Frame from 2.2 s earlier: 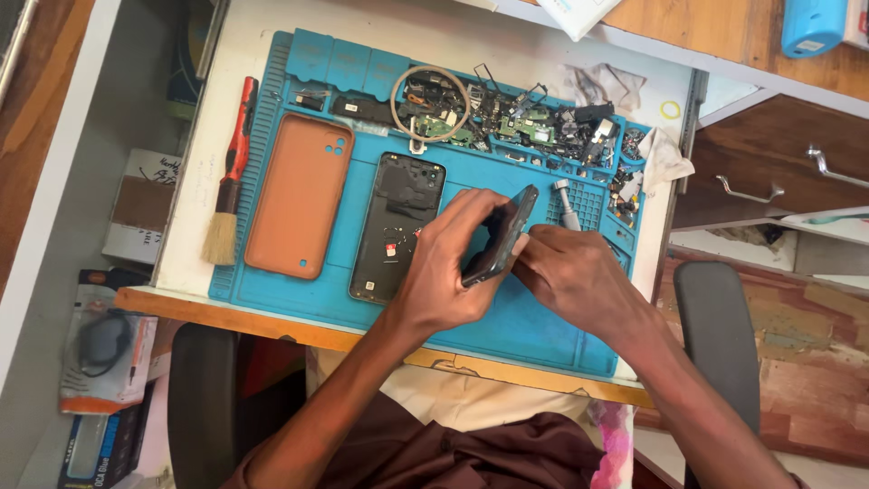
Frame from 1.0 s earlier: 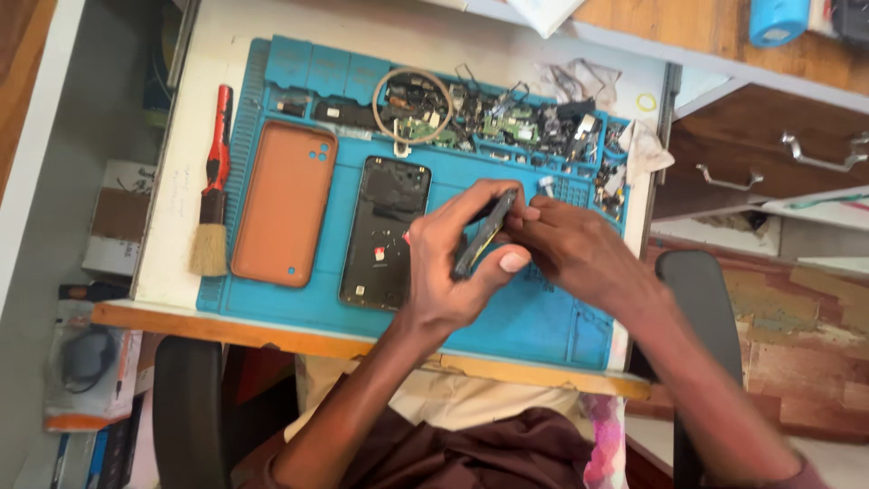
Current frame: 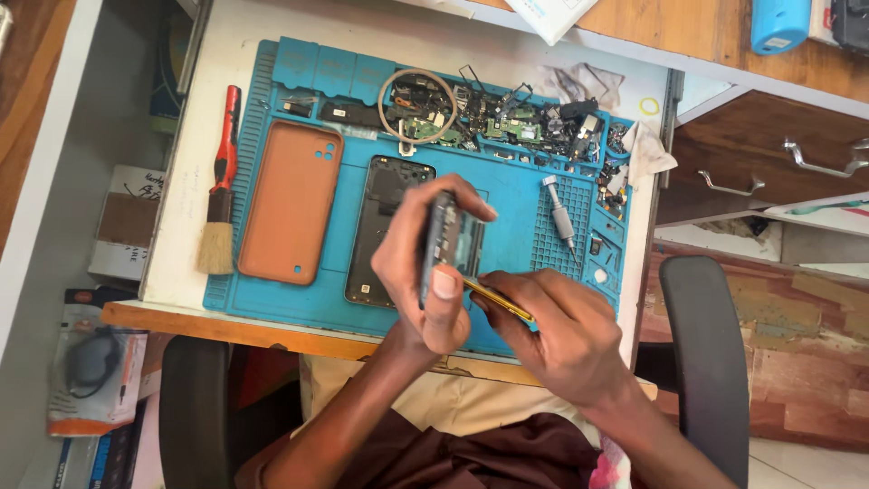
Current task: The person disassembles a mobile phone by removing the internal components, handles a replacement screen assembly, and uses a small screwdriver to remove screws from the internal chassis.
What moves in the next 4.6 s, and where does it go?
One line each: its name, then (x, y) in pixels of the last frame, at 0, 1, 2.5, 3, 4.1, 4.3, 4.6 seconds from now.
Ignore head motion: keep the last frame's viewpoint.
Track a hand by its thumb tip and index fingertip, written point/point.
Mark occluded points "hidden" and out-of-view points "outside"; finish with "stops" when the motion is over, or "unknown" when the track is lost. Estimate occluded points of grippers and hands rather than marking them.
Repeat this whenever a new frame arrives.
opened phone chassis: (449, 251) (352, 225) (335, 231) (370, 253) (370, 286) (377, 286) (393, 293)
white and yellow phone battery: (500, 302) (434, 233) (386, 238) stops
white screen packaging sleeve: (550, 15) (550, 15) (550, 15) outside (445, 260) (430, 248) (447, 233)
replacement screen assembly: hidden hidden hidden hidden (410, 288) (434, 304) (466, 293)
left hand: (444, 266)/(462, 195) (251, 151)/(359, 143) (235, 141)/(337, 140) (308, 152)/(390, 165) (474, 330)/(418, 203) (470, 323)/(424, 206) (477, 297)/(434, 196)
right hand: (488, 299)/(497, 274) (458, 245)/(451, 216) (624, 217)/(630, 205) (543, 67)/outside (509, 237)/(486, 208) (523, 246)/(546, 175) (478, 332)/(500, 297)

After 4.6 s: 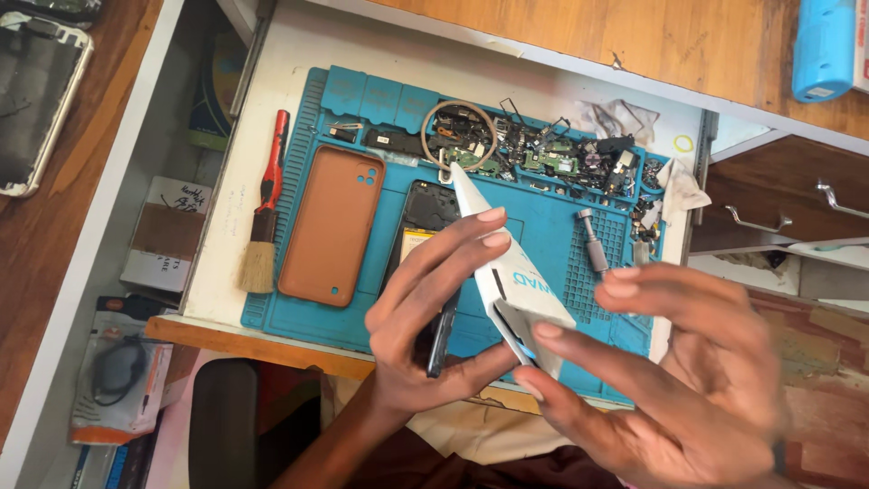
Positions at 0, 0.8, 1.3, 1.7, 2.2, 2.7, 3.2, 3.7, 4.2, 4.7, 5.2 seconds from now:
opened phone chassis: (443, 330) (467, 367) (475, 415) (472, 361) (475, 343) (463, 320) (446, 305) (434, 284) (442, 283) (424, 288) (405, 290)
white screen packaging sleeve: (513, 283) (548, 385) (574, 427) (518, 321) (501, 303) (709, 17) (657, 22) (649, 31) stops
replacement screen assembly: (516, 334) (557, 401) (688, 158) (591, 302) (555, 282) outside outside hidden hidden hidden hidden
left hand: (522, 336)/(491, 239) (518, 458)/(567, 337) (527, 405)/(589, 358) (483, 259)/(536, 256) (515, 291)/(537, 245) (391, 201)/(493, 209) (372, 196)/(460, 197) (374, 215)/(456, 213) (434, 239)/(468, 203) (437, 256)/(440, 223) (399, 259)/(390, 220)
right hand: (527, 374)/(555, 343) (616, 386)/(585, 282) (789, 103)/(743, 95) (606, 237)/(593, 230) (547, 211)/(570, 178) outside (734, 7)/(756, 4) (418, 358)/(445, 316) (454, 330)/(454, 314) (446, 333)/(458, 316) (460, 308)/(462, 316)

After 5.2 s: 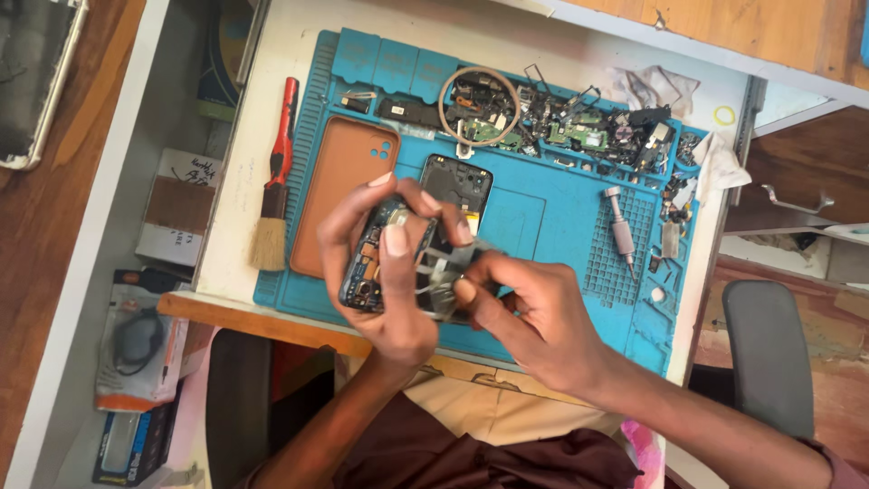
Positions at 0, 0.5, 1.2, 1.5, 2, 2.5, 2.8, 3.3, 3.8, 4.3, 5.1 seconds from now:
opened phone chassis: (407, 268) (427, 250) (426, 255) (447, 251) (430, 238) (415, 248) (164, 220) (442, 263) (443, 293) (429, 282) (445, 280)
clear plastic film sheet: (451, 276) (456, 273) (464, 270) (468, 268) (463, 286) (461, 285) hidden hidden hidden hidden hidden
left hand: (400, 234)/(390, 192) (450, 236)/(413, 156) (466, 251)/(487, 242) (449, 227)/(483, 232) (444, 228)/(478, 215) (422, 234)/(463, 231) (159, 192)/(239, 185) (464, 275)/(501, 239) (488, 355)/(501, 276) (450, 338)/(495, 240) (456, 344)/(486, 250)
right hand: (466, 287)/(468, 295) (456, 305)/(454, 289) (474, 319)/(473, 309) (475, 302)/(481, 304) (444, 336)/(476, 310) (444, 331)/(447, 317) (610, 219)/(609, 241) (459, 352)/(476, 319) (461, 363)/(479, 354) (458, 367)/(472, 291) (452, 348)/(467, 324)

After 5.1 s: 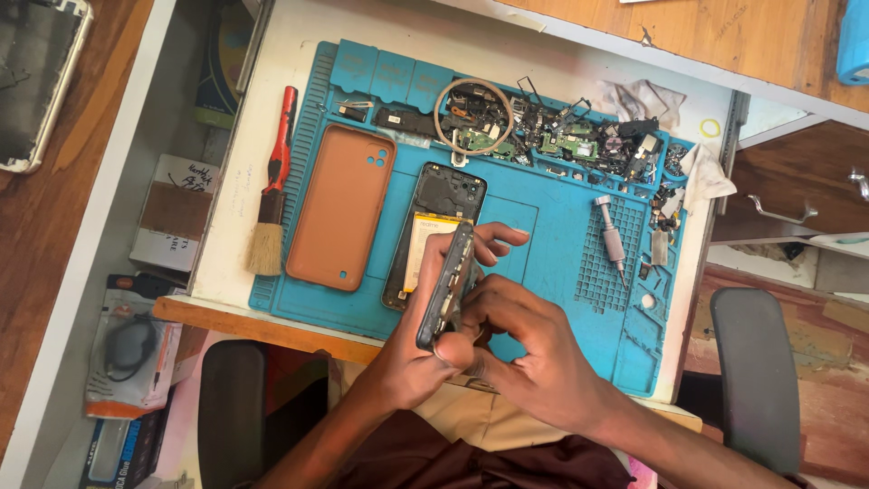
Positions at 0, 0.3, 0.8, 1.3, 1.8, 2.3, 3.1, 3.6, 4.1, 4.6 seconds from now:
opened phone chassis: (448, 287) (448, 280) (444, 284) (451, 290) (482, 295) (498, 263) (494, 256) (484, 253) (476, 254) (426, 251)
clear plastic film sheet: hidden hidden (466, 319) hidden hidden hidden hidden (490, 279) (484, 293) (448, 296)
left hand: (462, 346)/(487, 258) (453, 338)/(487, 253) (522, 345)/(498, 265) (518, 328)/(495, 271) (524, 350)/(518, 261) (497, 298)/(495, 264) (483, 302)/(492, 232) (480, 310)/(498, 239) (478, 312)/(495, 254) (411, 311)/(469, 222)
right hand: (454, 355)/(469, 331) (455, 340)/(467, 335) (478, 365)/(471, 343) (474, 361)/(473, 338) (475, 380)/(479, 360) (472, 353)/(482, 345) (469, 350)/(460, 330) (479, 338)/(471, 332) (479, 339)/(485, 338) (450, 348)/(466, 330)

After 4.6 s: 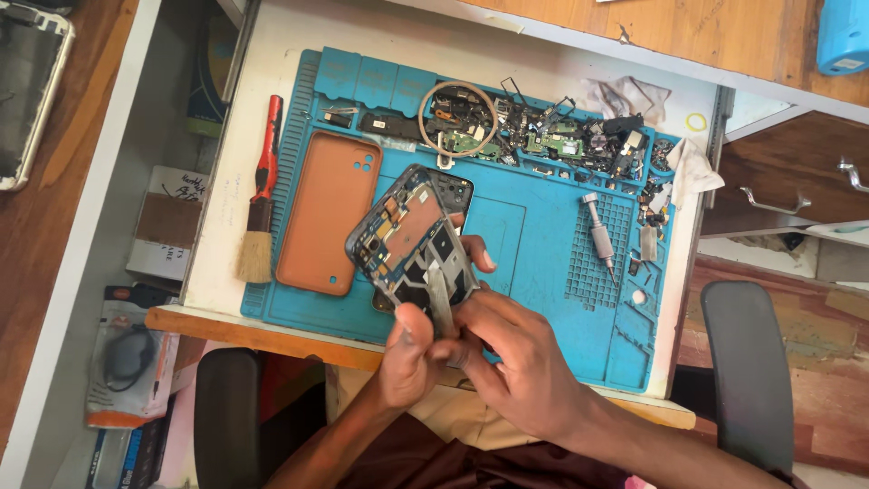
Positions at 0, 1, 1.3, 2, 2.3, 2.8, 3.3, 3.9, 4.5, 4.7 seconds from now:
opened phone chassis: (414, 254) (452, 266) (431, 262) (430, 257) (424, 254) (426, 260) (428, 260) (431, 263) stops
clear plastic film sheet: (439, 299) (473, 300) (497, 277) (480, 275) (471, 272) (473, 271) (480, 271) (479, 272) (480, 259) (474, 260)
left hand: (396, 315)/(456, 224) (467, 312)/(494, 286) (439, 295)/(480, 263) (398, 262)/(448, 224) (410, 249)/(449, 214) (463, 269)/(463, 215) (465, 268)/(463, 218) (470, 271)/(465, 227) (471, 268)/(446, 238) (467, 266)/(436, 227)
right hand: (442, 351)/(458, 331) (486, 334)/(489, 324) (514, 309)/(520, 293) (505, 303)/(497, 277) (497, 307)/(494, 288) (497, 300)/(491, 270) (503, 284)/(501, 266) (500, 280)/(502, 261) (486, 287)/(492, 246) (488, 286)/(495, 247)

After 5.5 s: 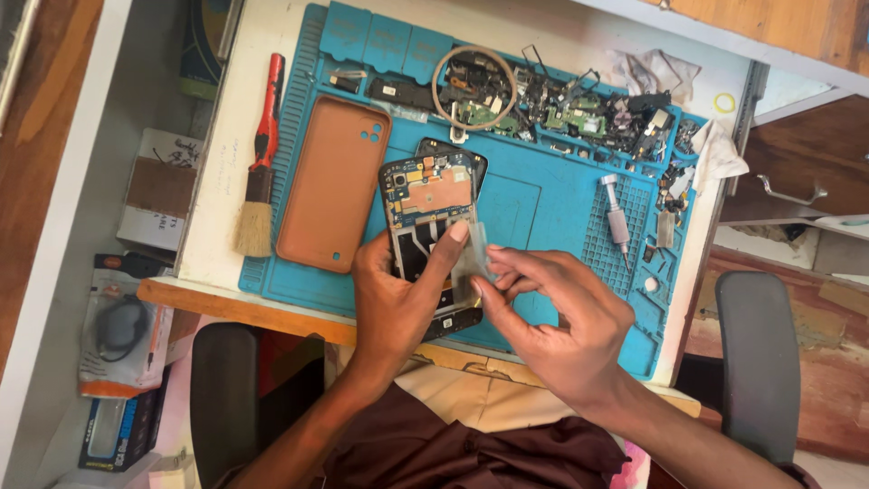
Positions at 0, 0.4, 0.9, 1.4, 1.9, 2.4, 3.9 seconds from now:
opened phone chassis: (432, 246) (449, 241) (448, 247) (434, 241) (459, 234) (529, 223) (528, 219)
clear plastic film sheet: (471, 261) (475, 243) (478, 254) (468, 245) (488, 241) (555, 230) (552, 230)
left hand: (457, 231)/(454, 239) (455, 233)/(462, 237) (475, 245)/(469, 241) (461, 233)/(454, 227) (486, 226)/(468, 207) (514, 197)/(497, 171) (361, 240)/(337, 146)
right hand: (483, 280)/(499, 245) (477, 283)/(484, 245) (490, 270)/(505, 219) (476, 290)/(479, 237) (496, 281)/(490, 243) (542, 258)/(545, 249) (600, 227)/(624, 204)

